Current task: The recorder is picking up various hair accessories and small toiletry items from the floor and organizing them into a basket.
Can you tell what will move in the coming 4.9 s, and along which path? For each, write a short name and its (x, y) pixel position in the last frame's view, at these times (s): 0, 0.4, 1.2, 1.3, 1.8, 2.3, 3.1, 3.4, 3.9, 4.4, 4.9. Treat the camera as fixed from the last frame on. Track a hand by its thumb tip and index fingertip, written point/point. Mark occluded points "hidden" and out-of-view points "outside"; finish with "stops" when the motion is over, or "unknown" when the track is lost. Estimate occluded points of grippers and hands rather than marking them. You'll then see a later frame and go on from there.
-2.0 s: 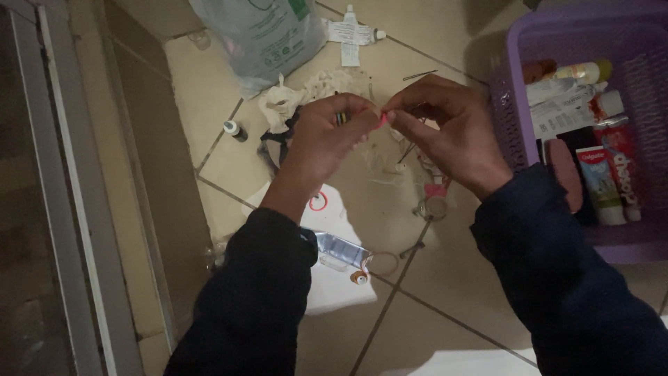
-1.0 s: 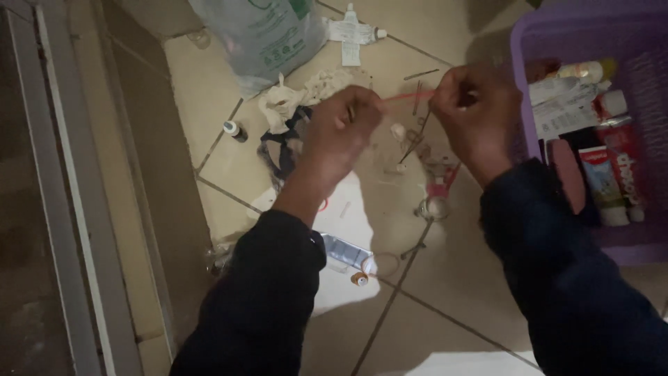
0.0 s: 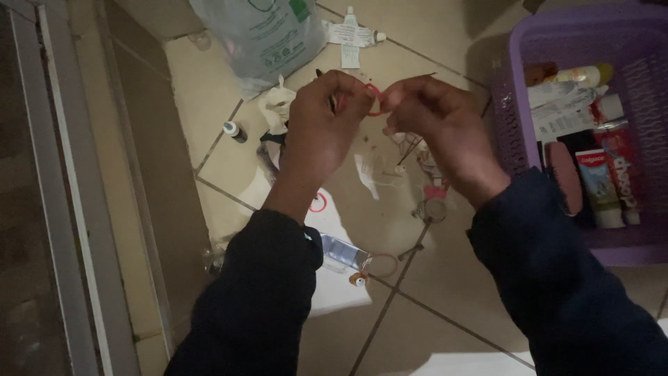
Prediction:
red hair tie: (374, 100) (378, 96) (389, 91) (383, 86) (387, 97) (390, 93) (374, 98) (379, 103) (388, 103) (376, 98) (385, 109)
bunch of multicolored hair ties: (333, 102) (334, 104) (345, 106) (352, 102) (362, 122) hidden hidden hidden hidden hidden hidden
left hand: (368, 95)/(362, 98) (375, 99)/(369, 98) (382, 93)/(384, 90) (384, 93)/(384, 90) (377, 78)/(384, 99) (382, 94)/(386, 96) (369, 99)/(371, 106) (375, 102)/(379, 105) (378, 106)/(384, 109) (369, 100)/(374, 106) (376, 106)/(380, 115)
right hand: (396, 103)/(388, 95) (399, 102)/(390, 103) (399, 103)/(394, 101) (399, 98)/(394, 94) (397, 100)/(399, 95) (405, 97)/(400, 87) (463, 61)/(465, 65) (402, 101)/(398, 90) (398, 105)/(403, 99) (396, 99)/(391, 92) (396, 113)/(399, 104)

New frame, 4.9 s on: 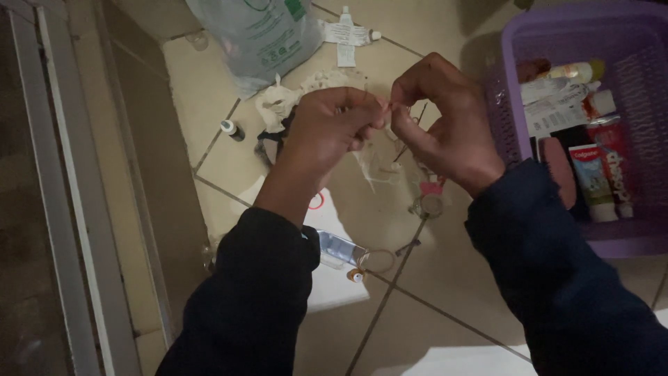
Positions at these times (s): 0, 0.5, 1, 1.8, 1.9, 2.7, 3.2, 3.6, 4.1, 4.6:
red hair tie: (387, 107) (381, 101) (383, 104) (374, 106) (385, 105) (366, 105) (374, 109) (350, 90) (365, 101) (370, 103)
bunch of multicolored hair ties: hidden hidden hidden (335, 154) (336, 150) (344, 109) (339, 77) (314, 70) (331, 77) (336, 74)
left hand: (377, 104)/(381, 113) (370, 101)/(377, 104) (374, 105)/(377, 112) (367, 106)/(372, 111) (374, 104)/(377, 111) (380, 110)/(379, 109) (389, 112)/(383, 105) (366, 91)/(360, 91) (380, 101)/(374, 97) (388, 105)/(383, 99)
right hand: (398, 111)/(401, 101) (417, 89)/(417, 90) (395, 108)/(395, 101) (462, 65)/(459, 66) (422, 84)/(424, 79) (400, 106)/(398, 105) (398, 111)/(401, 109) (447, 82)/(447, 84) (396, 101)/(396, 92) (391, 110)/(401, 104)

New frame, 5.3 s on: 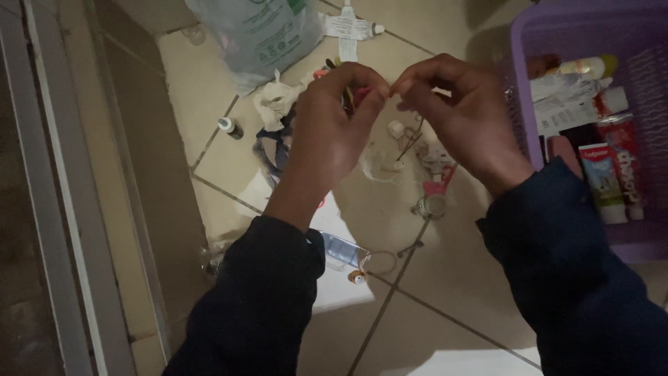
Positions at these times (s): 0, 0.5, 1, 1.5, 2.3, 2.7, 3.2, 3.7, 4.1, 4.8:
red hair tie: (367, 92) (371, 95) (373, 94) (368, 99) (373, 97) (368, 99) (383, 95) (391, 89) (381, 91) (383, 89)
bunch of multicolored hair ties: (334, 73) (334, 68) (333, 74) (343, 102) (339, 105) (338, 105) (340, 106) (344, 100) (338, 149) (349, 107)
left hand: (382, 91)/(377, 89) (390, 96)/(386, 90) (385, 97)/(382, 93) (388, 100)/(381, 96) (378, 101)/(379, 100) (378, 104)/(380, 102) (382, 98)/(381, 103) (378, 92)/(385, 97) (364, 83)/(377, 97) (398, 109)/(388, 100)
right hand: (409, 89)/(403, 85) (399, 96)/(403, 94) (432, 80)/(420, 95) (397, 103)/(397, 99) (423, 83)/(418, 89) (416, 88)/(416, 92) (396, 109)/(393, 90) (412, 89)/(407, 86) (450, 58)/(445, 63) (406, 93)/(402, 93)

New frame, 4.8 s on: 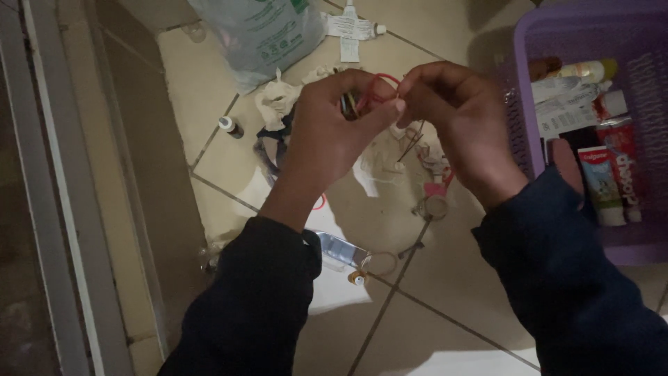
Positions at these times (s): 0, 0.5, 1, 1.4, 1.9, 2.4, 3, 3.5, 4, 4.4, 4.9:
red hair tie: (383, 88) (387, 79) (383, 88) (384, 88) (393, 85) (384, 80) (395, 87) (376, 80) (367, 87) (343, 89) hidden
bunch of multicolored hair ties: (349, 106) (337, 71) (340, 72) (339, 68) (340, 64) (327, 63) (342, 82) (343, 85) (337, 90) (321, 98) (336, 108)
left hand: (398, 108)/(388, 99) (394, 95)/(385, 92) (388, 104)/(387, 97) (390, 102)/(389, 93) (393, 97)/(391, 90) (383, 91)/(378, 83) (392, 101)/(385, 96) (370, 83)/(359, 68) (371, 81)/(364, 43) (349, 94)/(351, 68) (366, 110)/(368, 93)
right hand: (406, 92)/(402, 92) (420, 79)/(409, 85) (404, 100)/(402, 90) (403, 95)/(406, 91) (402, 97)/(409, 93) (498, 49)/(494, 52) (405, 95)/(403, 88) (400, 97)/(392, 92) (382, 111)/(377, 109) (438, 124)/(439, 122) (401, 136)/(410, 140)

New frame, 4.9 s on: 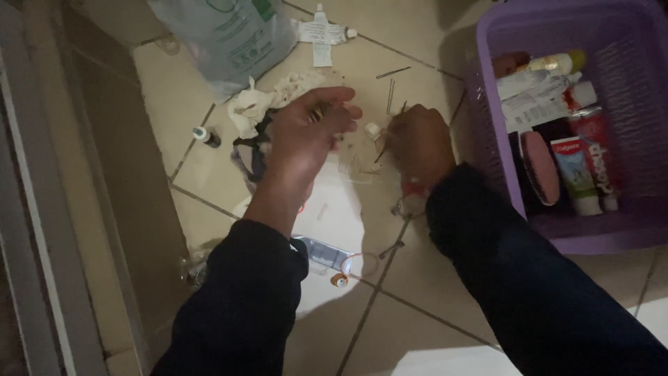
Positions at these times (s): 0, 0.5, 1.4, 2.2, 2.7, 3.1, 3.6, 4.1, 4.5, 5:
bunch of multicolored hair ties: (318, 112) (317, 119) (326, 114) (302, 108) (315, 118) (334, 130) (332, 125) (326, 94) (329, 94) (334, 96)
bright pink hair tie: hidden hidden hidden hidden (413, 166) (382, 126) (374, 124) (370, 126) (373, 127) (379, 126)
thin pale pink hair tie: hidden hidden (365, 123) (340, 99) hidden hidden hidden hidden hidden hidden
small clear bottle: (414, 165) (414, 165) (414, 165) (414, 165) (400, 157) (386, 194) stops
left hand: (348, 112)/(349, 95) (353, 117)/(354, 102) (355, 110)/(352, 91) (333, 98)/(338, 89) (348, 117)/(349, 105) (377, 128)/(373, 126) (367, 113)/(374, 115) (366, 111)/(370, 114) (367, 111)/(372, 116) (376, 117)/(375, 120)
right hand: (388, 135)/(397, 139) (398, 138)/(403, 138) (376, 115)/(382, 107) (422, 140)/(427, 141) (420, 165)/(434, 167) (399, 127)/(398, 114) (393, 116)/(386, 114) (384, 119)/(385, 111) (387, 119)/(381, 113) (389, 117)/(388, 115)

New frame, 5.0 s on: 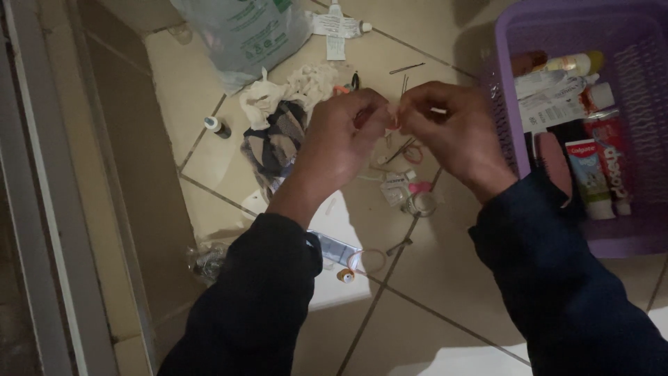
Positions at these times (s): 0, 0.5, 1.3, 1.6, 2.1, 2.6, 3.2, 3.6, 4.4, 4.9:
bunch of multicolored hair ties: (348, 87) (329, 83) (335, 102) (338, 103) (340, 88) (340, 87) (338, 84) stops
bright pink hair tie: (395, 119) (374, 110) (373, 112) (378, 115) (383, 121) stops
left hand: (390, 110)/(388, 114) (369, 104)/(366, 109) (369, 105)/(373, 114) (373, 107)/(374, 117) (382, 113)/(378, 121) (382, 113)/(378, 120) (381, 111)/(376, 114) stops
right hand: (401, 111)/(401, 109) (423, 95)/(418, 98) (401, 113)/(397, 106) (391, 114)/(390, 111) (411, 112)/(416, 108) (396, 116)/(393, 112) (395, 115)/(394, 113) (387, 113)/(396, 111) (396, 115)/(394, 115) (403, 101)/(388, 102)

